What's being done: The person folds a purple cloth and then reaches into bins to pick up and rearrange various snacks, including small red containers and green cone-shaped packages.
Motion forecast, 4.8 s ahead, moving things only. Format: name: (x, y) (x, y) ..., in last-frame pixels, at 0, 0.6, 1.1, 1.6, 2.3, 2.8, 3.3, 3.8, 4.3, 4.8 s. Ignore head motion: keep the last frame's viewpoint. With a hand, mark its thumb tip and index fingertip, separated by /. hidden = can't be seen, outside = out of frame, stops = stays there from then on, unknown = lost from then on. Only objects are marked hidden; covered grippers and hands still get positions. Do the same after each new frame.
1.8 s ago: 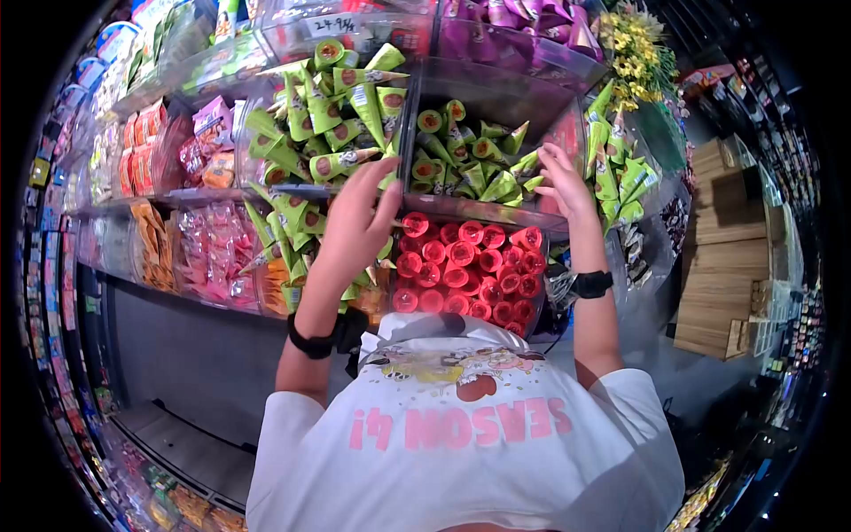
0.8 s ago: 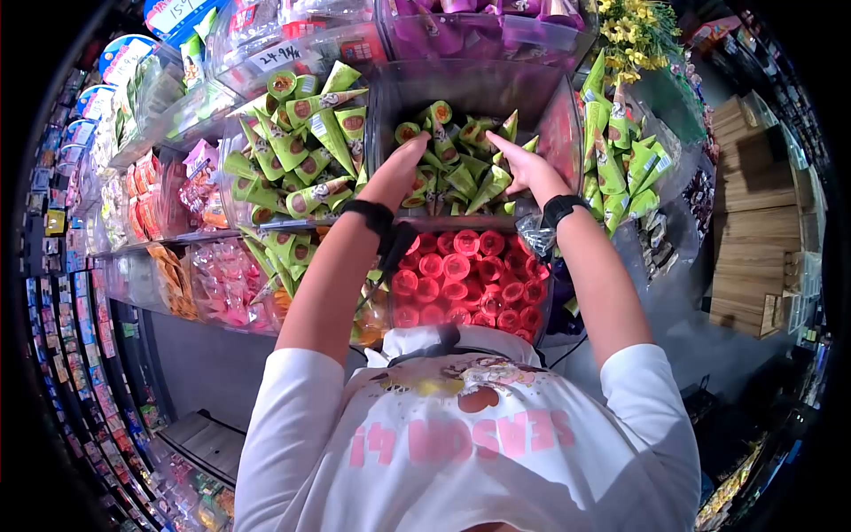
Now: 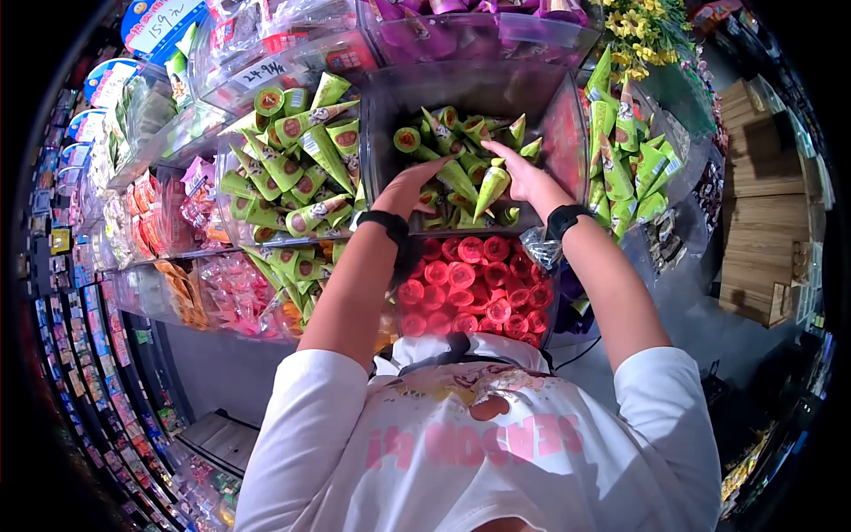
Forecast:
bunch of green cone snacks: (468, 176) (461, 172) (464, 157) (499, 152) (666, 303) (643, 299) (578, 282) stops
green cone snack: hidden hidden hidden hidden hidden (704, 341) (704, 341) (672, 336) hidden hidden
left hand: (451, 156)/(439, 163) (445, 143)/(451, 155) (436, 135)/(458, 140) (447, 82)/(477, 89) (669, 235)/(672, 236) (655, 283)/(646, 272) (593, 271)/(579, 242) (555, 295)/(556, 279) (396, 226)/(414, 211) (387, 201)/(398, 187)
right hand: (484, 139)/(480, 161) (470, 150)/(470, 156) (465, 138)/(472, 132) (505, 94)/(496, 96) (696, 255)/(697, 232) (662, 291)/(659, 271) (595, 267)/(594, 251) (656, 254)/(655, 242) (568, 248)/(564, 231) (428, 127)/(427, 102)

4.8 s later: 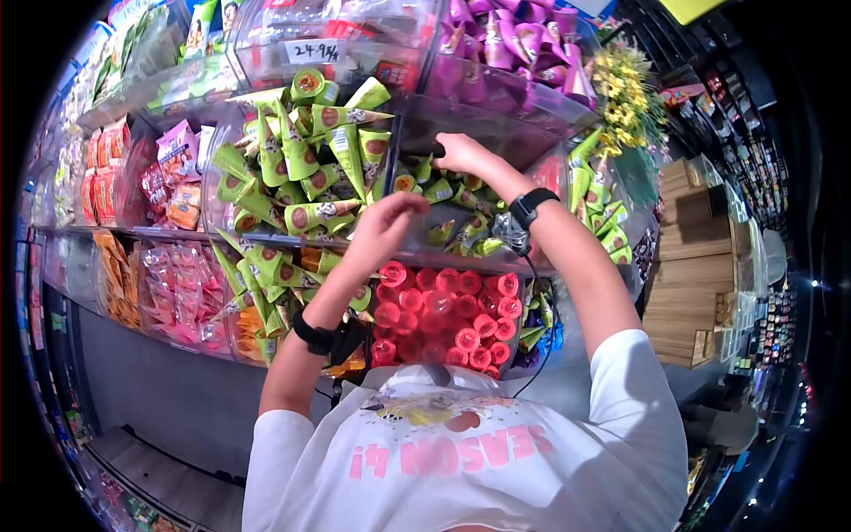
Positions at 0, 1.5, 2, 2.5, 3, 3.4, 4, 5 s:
right hand: (434, 160)/(436, 138) (432, 163)/(434, 155) (418, 182)/(408, 178) (391, 188)/(405, 187) (409, 189)/(403, 176) (421, 231)/(426, 228) (431, 219)/(419, 203) (458, 205)/(451, 193)

